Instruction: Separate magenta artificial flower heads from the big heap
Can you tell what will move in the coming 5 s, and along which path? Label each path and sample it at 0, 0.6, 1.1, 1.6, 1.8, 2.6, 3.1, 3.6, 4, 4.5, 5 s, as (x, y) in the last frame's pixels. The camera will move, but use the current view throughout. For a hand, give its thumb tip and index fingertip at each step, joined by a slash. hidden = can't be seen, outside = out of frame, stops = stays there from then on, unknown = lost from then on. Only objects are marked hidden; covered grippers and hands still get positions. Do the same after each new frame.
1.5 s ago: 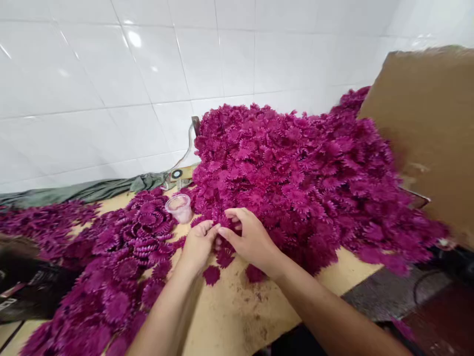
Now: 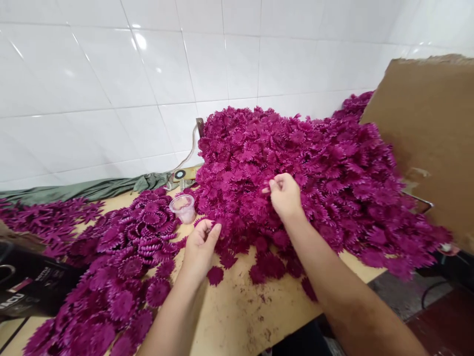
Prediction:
small stack of magenta flower heads: (213, 223) (216, 222) (216, 223) (225, 225) (212, 225) (226, 229) (217, 223) (221, 223) (217, 225) (218, 223) (209, 224)
magenta artificial flower head: (265, 189) (231, 214) hidden hidden hidden hidden hidden hidden hidden hidden hidden
magenta artificial flower head: hidden hidden hidden hidden (287, 177) (234, 222) hidden hidden hidden hidden hidden
magenta artificial flower head: hidden hidden hidden hidden hidden hidden hidden hidden (262, 192) (224, 221) hidden
left hand: (224, 222)/(216, 232) (228, 221)/(219, 236) (226, 224)/(219, 234) (235, 226)/(225, 238) (228, 226)/(221, 232) (236, 228)/(228, 240) (227, 223)/(218, 236) (232, 223)/(223, 236) (228, 226)/(223, 227) (226, 222)/(219, 238) (221, 224)/(218, 225)
right hand: (269, 184)/(269, 183) (232, 212)/(234, 215) (244, 202)/(243, 202) (251, 199)/(252, 202) (287, 178)/(287, 174) (236, 222)/(234, 227) (237, 214)/(234, 215) (243, 198)/(244, 203) (262, 195)/(260, 189) (227, 223)/(229, 226) (276, 184)/(279, 172)

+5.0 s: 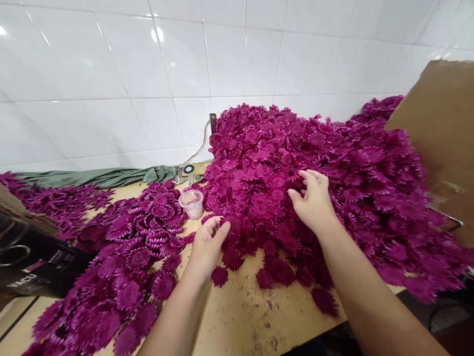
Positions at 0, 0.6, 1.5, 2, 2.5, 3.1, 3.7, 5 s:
small stack of magenta flower heads: (221, 222) (233, 224) (231, 229) (231, 228) (218, 230) (234, 229) (227, 228) (230, 233)
magenta artificial flower head: (295, 183) (237, 221) hidden hidden hidden hidden hidden hidden
magenta artificial flower head: hidden hidden hidden hidden (306, 171) (236, 232) hidden hidden
left hand: (233, 224)/(229, 224) (240, 224)/(233, 234) (242, 226)/(234, 237) (241, 229)/(231, 239) (233, 227)/(226, 234) (239, 225)/(231, 242) (238, 229)/(234, 230) (241, 237)/(237, 235)
right hand: (291, 187)/(296, 175) (240, 222)/(240, 226) (239, 226)/(238, 221) (244, 218)/(245, 224) (303, 174)/(302, 175) (236, 236)/(238, 239) (283, 193)/(283, 178) (281, 190)/(281, 175)

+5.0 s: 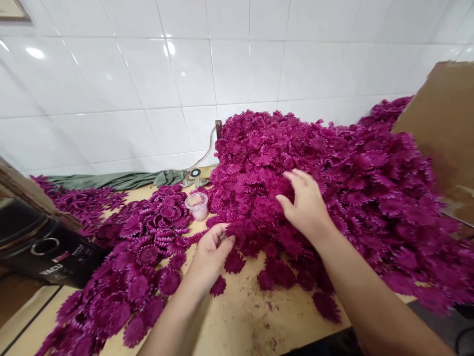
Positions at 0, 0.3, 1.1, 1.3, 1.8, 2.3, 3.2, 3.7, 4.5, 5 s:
small stack of magenta flower heads: (230, 233) (238, 236) (231, 233) (212, 238) (230, 233) (211, 241) (226, 247) (225, 228) (250, 232) (247, 232)
magenta artificial flower head: (280, 187) (242, 233) hidden hidden hidden hidden hidden hidden hidden hidden
magenta artificial flower head: hidden hidden hidden (300, 181) (232, 237) hidden hidden hidden hidden hidden
magenta artificial flower head: hidden hidden hidden hidden hidden hidden (277, 194) (264, 223) (254, 231) hidden
left hand: (240, 237)/(237, 235) (245, 235)/(242, 234) (242, 229)/(230, 241) (224, 235)/(213, 247) unknown
right hand: (281, 193)/(281, 178) (243, 236)/(242, 235) (243, 215)/(245, 220) (294, 183)/(293, 185) (233, 243)/(235, 247) (285, 193)/(282, 193) (276, 202)/(276, 210) (258, 232)/(263, 223) (251, 232)/(264, 244) (250, 231)/(258, 245)

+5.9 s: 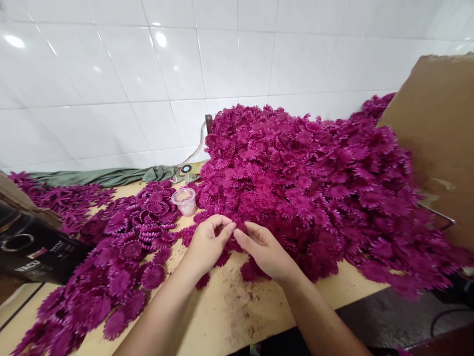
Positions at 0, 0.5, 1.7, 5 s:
small stack of magenta flower heads: (232, 224) (233, 225) (213, 198) (166, 211)
left hand: (235, 226)/(235, 233) (232, 226)/(232, 233) (214, 197)/(216, 194) (165, 208)/(171, 213)
right hand: (233, 232)/(237, 242) (237, 227)/(247, 243) (259, 213)/(260, 211) (254, 247)/(249, 239)

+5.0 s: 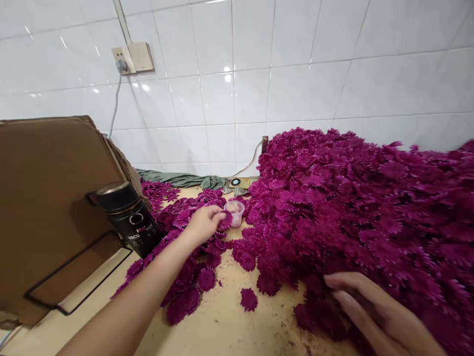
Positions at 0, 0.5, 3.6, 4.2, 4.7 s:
left hand: (225, 217)/(227, 223) (315, 274)/(300, 302) (348, 260)/(318, 228) (345, 275)/(317, 234) (344, 270)/(312, 223)
right hand: (325, 291)/(315, 278) (317, 287)/(310, 280) (378, 228)/(308, 213) (380, 228)/(306, 210) (366, 239)/(300, 215)

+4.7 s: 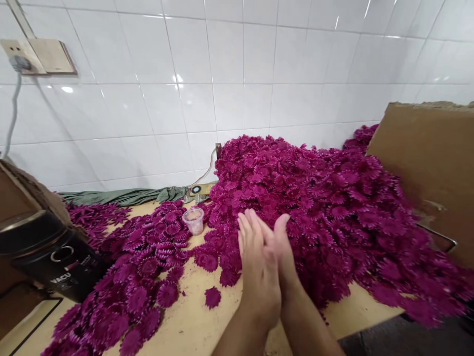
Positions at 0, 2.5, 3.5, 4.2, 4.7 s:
left hand: (267, 239)/(252, 211) (280, 222)/(258, 203) (227, 209)/(234, 208) (267, 264)/(250, 252) (243, 244)/(236, 252)
right hand: (282, 214)/(244, 207) (285, 218)/(256, 206) (259, 218)/(246, 231) (279, 208)/(251, 214) (243, 238)/(247, 228)

